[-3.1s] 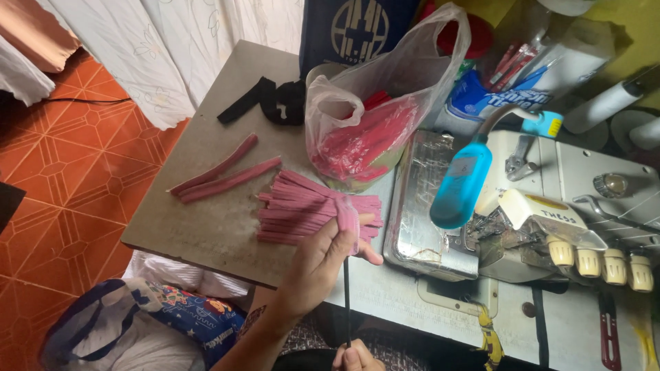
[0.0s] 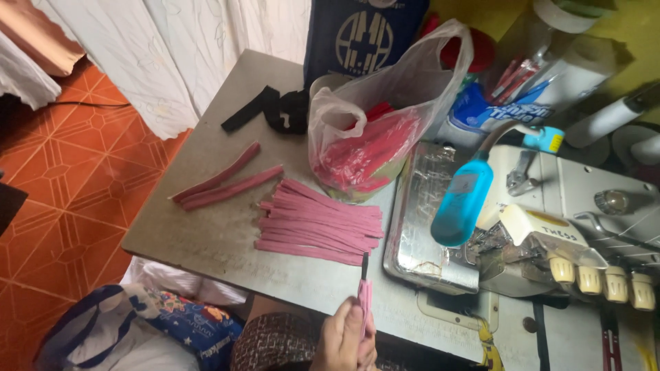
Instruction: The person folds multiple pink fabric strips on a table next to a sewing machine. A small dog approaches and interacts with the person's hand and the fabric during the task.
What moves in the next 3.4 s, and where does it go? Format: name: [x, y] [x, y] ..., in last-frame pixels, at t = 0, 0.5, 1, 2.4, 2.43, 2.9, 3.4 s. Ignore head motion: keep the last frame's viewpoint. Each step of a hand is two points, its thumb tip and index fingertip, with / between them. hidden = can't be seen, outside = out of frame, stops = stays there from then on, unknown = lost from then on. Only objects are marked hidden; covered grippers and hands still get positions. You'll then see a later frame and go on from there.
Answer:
thin black rod: hidden [374, 325] [388, 317] [499, 307] [500, 307] [465, 309] [447, 305]
pink fabric strip: [365, 304] [370, 340] outside [355, 304] [358, 305] [379, 237] hidden
left hand: [353, 303]/[368, 327] [284, 295]/[289, 307] outside [311, 292]/[296, 287] [313, 291]/[293, 287] [363, 215]/[366, 211] [276, 213]/[278, 182]

